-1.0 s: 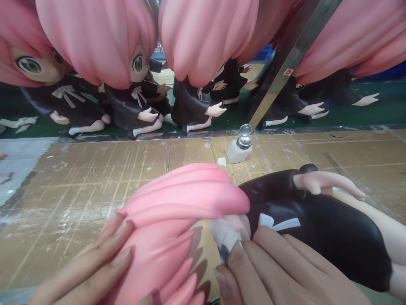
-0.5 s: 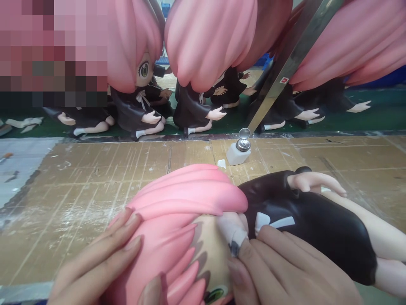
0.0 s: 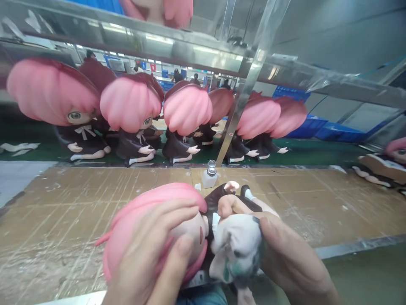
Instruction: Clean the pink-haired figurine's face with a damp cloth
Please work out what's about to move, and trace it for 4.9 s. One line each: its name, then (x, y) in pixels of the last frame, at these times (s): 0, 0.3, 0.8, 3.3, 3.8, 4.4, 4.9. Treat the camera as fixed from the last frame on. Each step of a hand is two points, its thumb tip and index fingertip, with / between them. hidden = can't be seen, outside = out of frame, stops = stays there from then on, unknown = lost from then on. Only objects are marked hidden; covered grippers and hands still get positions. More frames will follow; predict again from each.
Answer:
white cloth with green pattern: (236, 250) outside outside hidden hidden hidden outside
small blade tool with white handle: hidden hidden hidden (252, 201) (292, 210) outside hidden
left hand: (196, 234)/(211, 212) (238, 239)/(228, 256) (250, 234)/(233, 238) unknown
right hand: (262, 216)/(225, 230) (269, 268)/(255, 296) (280, 296)/(240, 295) (255, 206)/(251, 203) (287, 207)/(289, 205) outside outside

